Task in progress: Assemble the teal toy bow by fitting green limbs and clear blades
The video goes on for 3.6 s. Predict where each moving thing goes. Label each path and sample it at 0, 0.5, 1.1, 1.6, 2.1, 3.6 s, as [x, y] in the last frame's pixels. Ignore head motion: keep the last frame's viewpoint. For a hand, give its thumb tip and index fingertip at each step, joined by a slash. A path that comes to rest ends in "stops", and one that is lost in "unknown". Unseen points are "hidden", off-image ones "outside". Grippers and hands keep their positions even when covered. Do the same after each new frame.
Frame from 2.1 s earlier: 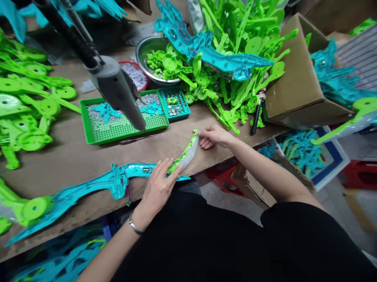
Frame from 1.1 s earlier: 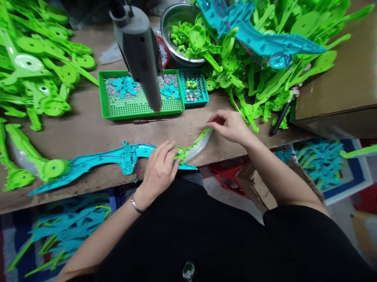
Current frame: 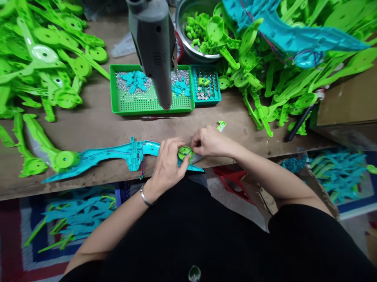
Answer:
left hand: [186, 155]/[185, 146] [187, 170]/[184, 153] [187, 173]/[184, 154] [187, 174]/[189, 155] stops
right hand: [196, 148]/[193, 151] [196, 150]/[193, 153] [195, 151]/[192, 155] [202, 143]/[196, 146] [200, 150]/[197, 154] [213, 142]/[208, 145]

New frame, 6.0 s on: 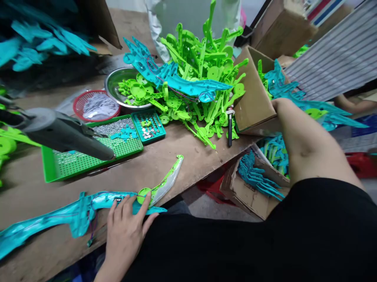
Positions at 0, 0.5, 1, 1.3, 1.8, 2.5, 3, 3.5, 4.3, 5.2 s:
green limb with clear blade: [165, 184] [165, 183] [166, 183] [163, 183] [165, 181] [165, 182] [163, 183] [167, 175] [170, 182] [171, 180]
green limb cover with round hub: hidden hidden [286, 78] [204, 150] [197, 158] [209, 177] [186, 181] [171, 177] [166, 180] [168, 175]
left hand: [152, 209]/[149, 193] [152, 209]/[148, 193] [155, 210]/[149, 192] [153, 209]/[149, 191] [151, 212]/[149, 189] [155, 211]/[149, 192] [145, 218]/[141, 199] [158, 203]/[152, 185] [155, 202]/[146, 185] [161, 195]/[157, 175]

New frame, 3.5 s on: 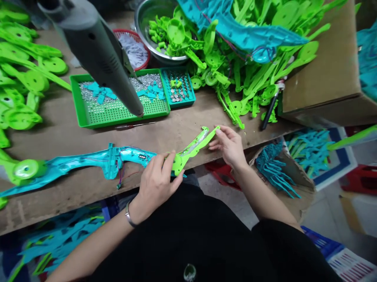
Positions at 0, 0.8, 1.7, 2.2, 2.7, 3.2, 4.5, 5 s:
teal toy bow body: [111, 161] [111, 161] [111, 161] [111, 161] [111, 161] [111, 161] [105, 155] [108, 170]
green limb with clear blade: [193, 143] [193, 152] [193, 150] [193, 150] [194, 151] [191, 151] [186, 158] [185, 158]
green limb cover with round hub: [196, 147] [189, 149] [191, 145] [192, 144] [192, 144] [193, 143] [187, 147] [186, 147]
left hand: [180, 168]/[177, 150] [177, 168]/[169, 149] [182, 163]/[180, 143] [182, 164]/[182, 144] [181, 166]/[182, 145] [182, 166]/[182, 144] [173, 172]/[170, 163] [162, 167]/[162, 162]
right hand: [213, 129]/[215, 127] [202, 130]/[205, 128] [199, 132]/[207, 130] [196, 131]/[206, 130] [196, 131]/[202, 132] [187, 144]/[189, 144] [182, 148]/[190, 142] [182, 149]/[188, 142]

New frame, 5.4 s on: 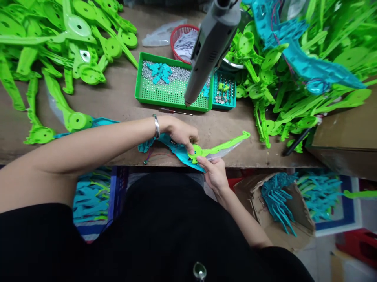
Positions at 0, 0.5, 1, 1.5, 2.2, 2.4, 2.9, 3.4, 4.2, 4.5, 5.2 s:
teal toy bow body: [145, 143] [138, 128] [137, 128] [146, 135] [152, 133] [148, 132] [146, 132] [152, 132] [146, 135] [141, 134] [145, 134]
green limb with clear blade: [223, 152] [220, 152] [218, 151] [218, 150] [221, 148] [217, 147] [216, 145] [215, 149] [208, 151] [212, 148] [221, 141]
green limb cover with round hub: [220, 147] [216, 147] [214, 147] [215, 146] [221, 143] [218, 143] [218, 141] [214, 142] [215, 142] stops
small red-handled screwdriver: [173, 112] [173, 112] [173, 112] [173, 112] [173, 112] [173, 112] [173, 112] [173, 112] [175, 114] [190, 127] [177, 151]
left hand: [193, 157]/[191, 153] [184, 147]/[189, 149] [182, 145]/[187, 149] [185, 161]/[197, 153] [196, 152]/[203, 142] [194, 150]/[203, 139] [193, 147]/[202, 138] [191, 150]/[205, 142] [181, 152]/[193, 142] [180, 131]/[188, 121] [168, 159]/[180, 152]
right hand: [195, 158]/[199, 158] [196, 157]/[200, 159] [196, 156]/[199, 157] [201, 152]/[198, 152] [222, 155]/[228, 138] [220, 149]/[215, 138] [220, 146]/[214, 139] [217, 147]/[211, 141] [189, 117]/[186, 119] [199, 128]/[192, 126] [190, 143]/[184, 139]

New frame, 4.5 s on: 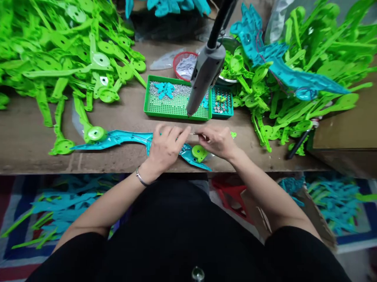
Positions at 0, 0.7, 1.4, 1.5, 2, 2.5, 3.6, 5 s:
green limb with clear blade: [214, 152] [222, 146] [222, 147] [222, 147] [222, 147] [224, 144] [227, 143] hidden
green limb cover with round hub: [206, 150] [218, 145] [218, 145] [218, 146] [219, 144] [218, 146] [219, 144] [213, 148]
small red-handled screwdriver: [193, 134] [182, 157] hidden hidden hidden hidden hidden hidden
left hand: [184, 138]/[191, 129] [174, 164]/[184, 158] [190, 161]/[188, 161] [190, 161]/[188, 162] [193, 158]/[192, 161] [190, 161]/[189, 158] [185, 160]/[191, 154] [179, 160]/[190, 153]
right hand: [201, 135]/[194, 134] [193, 149]/[188, 146] [192, 146]/[187, 143] [192, 147]/[187, 143] [191, 147]/[187, 147] [195, 157]/[196, 148] [194, 155]/[198, 152] [201, 162]/[198, 144]

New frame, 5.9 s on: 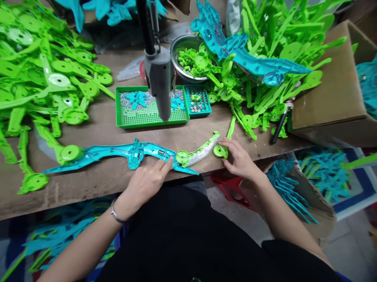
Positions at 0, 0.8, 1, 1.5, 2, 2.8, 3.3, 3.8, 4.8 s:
green limb with clear blade: [200, 153] [198, 155] [196, 157] [197, 157] [198, 157] [196, 159] [195, 160] [195, 160] [192, 162]
left hand: [160, 169]/[171, 160] [185, 139]/[186, 138] [187, 155]/[186, 150] [186, 155]/[187, 154] [185, 155]/[188, 153] [185, 156]/[186, 147] [191, 171]/[187, 157] stops
right hand: [225, 160]/[218, 145] [205, 142]/[201, 143] [200, 145]/[197, 147] [196, 151]/[194, 153] [195, 151]/[194, 154] [192, 152]/[190, 155] stops

